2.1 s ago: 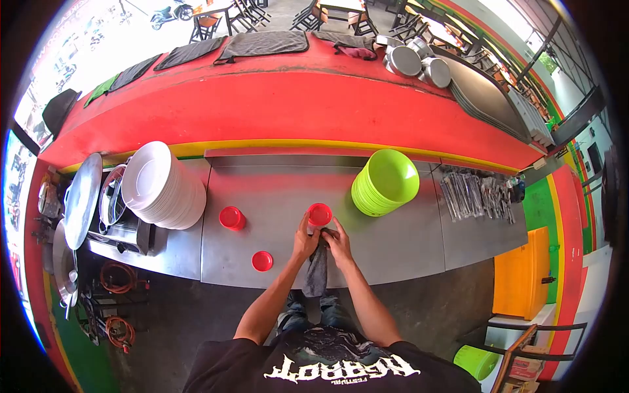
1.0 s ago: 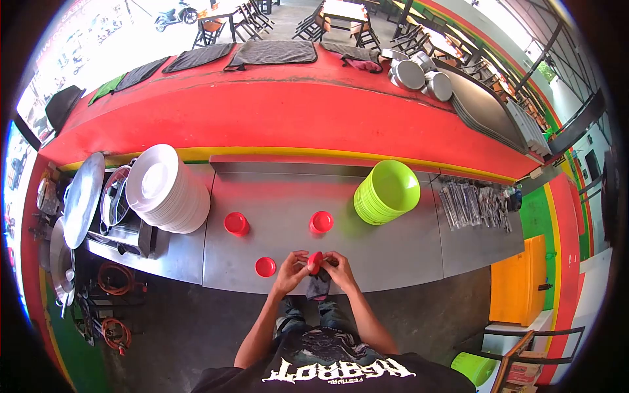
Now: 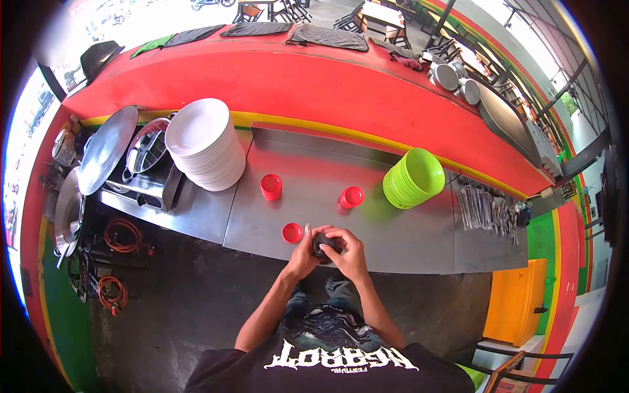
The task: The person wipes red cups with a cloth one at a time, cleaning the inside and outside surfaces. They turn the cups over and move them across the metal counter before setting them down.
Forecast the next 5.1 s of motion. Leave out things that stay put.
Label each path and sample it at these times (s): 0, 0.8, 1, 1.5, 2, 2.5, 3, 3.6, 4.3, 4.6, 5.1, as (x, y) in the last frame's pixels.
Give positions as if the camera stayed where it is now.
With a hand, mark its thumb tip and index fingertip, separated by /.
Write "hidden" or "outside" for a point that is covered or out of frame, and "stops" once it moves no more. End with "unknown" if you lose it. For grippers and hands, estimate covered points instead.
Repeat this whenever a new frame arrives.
small red plastic cup: hidden hidden hidden (310, 238) (310, 245) (318, 252) (313, 255) (318, 254) (304, 254) stops
dark grey cloth: (325, 246) (324, 255) (327, 253) (310, 257) (326, 259) (328, 255) (326, 254) (331, 258) (319, 260) stops
left hand: (311, 229)/(331, 227) (315, 236)/(333, 235) (314, 235)/(331, 235) (296, 226)/(309, 229) (309, 238)/(315, 232) (320, 247)/(319, 237) (305, 239)/(319, 232) (327, 254)/(324, 237) (319, 262)/(310, 242) (305, 253)/(305, 244) (293, 251)/(294, 240)
right hand: (323, 246)/(328, 236) (322, 245)/(325, 244) (320, 248)/(325, 247) (308, 269)/(311, 252) (322, 260)/(323, 247) (325, 269)/(330, 256) (324, 269)/(326, 260) (325, 271)/(331, 261) (314, 273)/(318, 262) (312, 272)/(314, 263) (311, 271)/(312, 260)

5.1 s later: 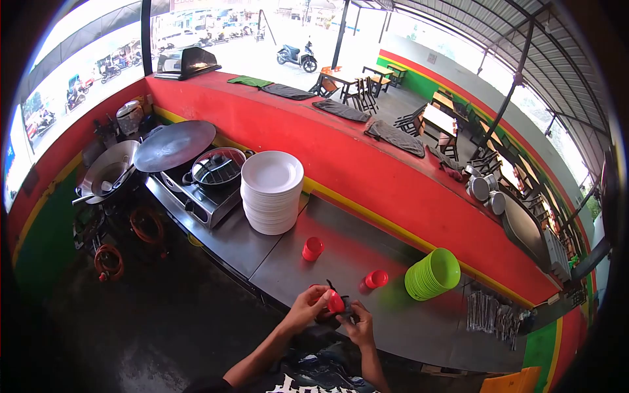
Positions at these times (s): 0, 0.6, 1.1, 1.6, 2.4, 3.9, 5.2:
small red plastic cup: (334, 302) (336, 303) (337, 305) (341, 310) (325, 313) (329, 312) (327, 354)
dark grey cloth: (342, 311) (344, 313) (349, 316) (344, 324) (334, 305) (338, 307) (336, 368)
left hand: (330, 295)/(331, 289) (338, 309)/(335, 291) (343, 311)/(341, 295) (328, 303)/(336, 304) (321, 306)/(327, 312) (322, 316)/(323, 315) (325, 366)/(336, 344)
right hand: (336, 318)/(339, 309) (336, 320)/(341, 313) (339, 323)/(346, 317) (346, 321)/(348, 309) (329, 316)/(334, 302) (337, 303)/(339, 302) (337, 363)/(338, 361)

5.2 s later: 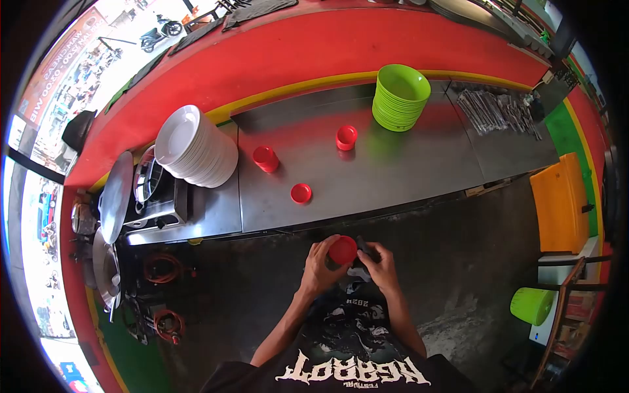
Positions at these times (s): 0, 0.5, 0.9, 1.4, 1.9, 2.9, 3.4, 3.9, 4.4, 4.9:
small red plastic cup: (342, 250) (299, 195) (301, 192) (298, 175) stops
small red plastic cup: (347, 135) (347, 135) (347, 135) (347, 135) (347, 135) (356, 149) (364, 154) (366, 142) (373, 141) (362, 137)
small red plastic cup: (302, 194) (302, 194) (303, 198) (300, 180) hidden hidden hidden hidden hidden hidden
dark grey cloth: (364, 257) (313, 202) (310, 204) (315, 191) (351, 171) (364, 165) (375, 166) (381, 145) (393, 147) (380, 133)
left hand: (348, 264)/(339, 235) (298, 204)/(291, 178) (298, 198)/(299, 176) (301, 181)/(299, 162) (335, 147)/(324, 131) (353, 143)/(347, 139) (373, 156)/(359, 143) (376, 140)/(367, 135) (387, 149)/(371, 128) (375, 138)/(359, 127)
right hand: (359, 252)/(362, 248) (308, 202)/(315, 197) (307, 194)/(316, 192) (315, 178)/(322, 180) (352, 142)/(361, 133) (359, 145)/(359, 142) (367, 152)/(366, 142) (374, 139)/(371, 133) (384, 140)/(377, 140) (386, 145)/(376, 126)

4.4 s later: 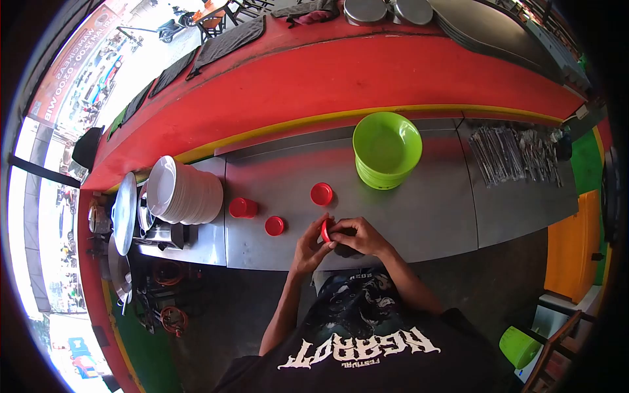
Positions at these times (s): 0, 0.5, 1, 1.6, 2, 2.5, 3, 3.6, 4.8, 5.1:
small red plastic cup: (325, 231) (311, 229) (306, 249) (299, 317) (309, 335) (312, 342) (316, 347) (308, 347) (298, 333) (304, 324)
dark grey cloth: (344, 243) (327, 232) (328, 257) (307, 337) (320, 352) (325, 358) (331, 362) (320, 363) (310, 346) (318, 338)
left hand: (337, 245)/(326, 214) (319, 238)/(311, 215) (311, 254)/(307, 241) (285, 323)/(296, 323) (292, 343)/(302, 340) (295, 348)/(306, 343) (301, 351)/(315, 344) (290, 349)/(305, 350) (281, 337)/(299, 338) (286, 328)/(306, 324)
right hand: (333, 237)/(329, 231) (332, 244)/(321, 225) (332, 266)/(325, 244) (309, 327)/(308, 313) (318, 346)/(316, 333) (322, 348)/(321, 337) (322, 350)/(320, 343) (315, 354)/(310, 345) (304, 332)/(308, 335) (307, 314)/(314, 323)

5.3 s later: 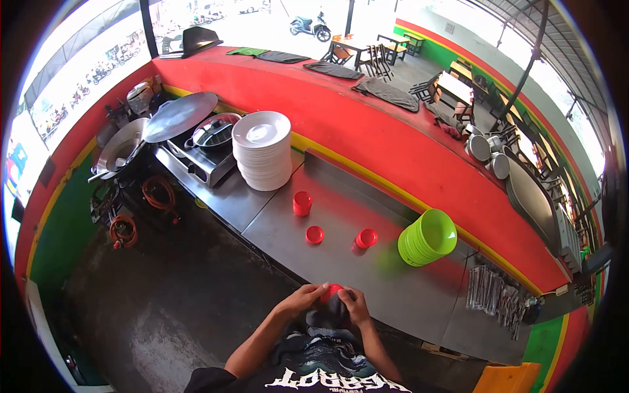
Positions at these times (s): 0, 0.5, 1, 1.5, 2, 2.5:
small red plastic cup: (331, 292) (333, 264) (322, 234) (320, 245) (321, 240) hidden
dark grey cloth: (329, 312) (346, 270) (328, 255) (321, 261) (321, 254) (318, 252)
left hand: (327, 285)/(333, 295) (333, 259)/(331, 261) (319, 241)/(318, 228) (308, 240)/(309, 234) (312, 238)/(310, 239) (308, 226)/(304, 223)
right hand: (340, 292)/(337, 298) (338, 270)/(348, 263) (327, 238)/(330, 236) (321, 242)/(332, 244) (323, 240)/(329, 243) (316, 243)/(326, 240)

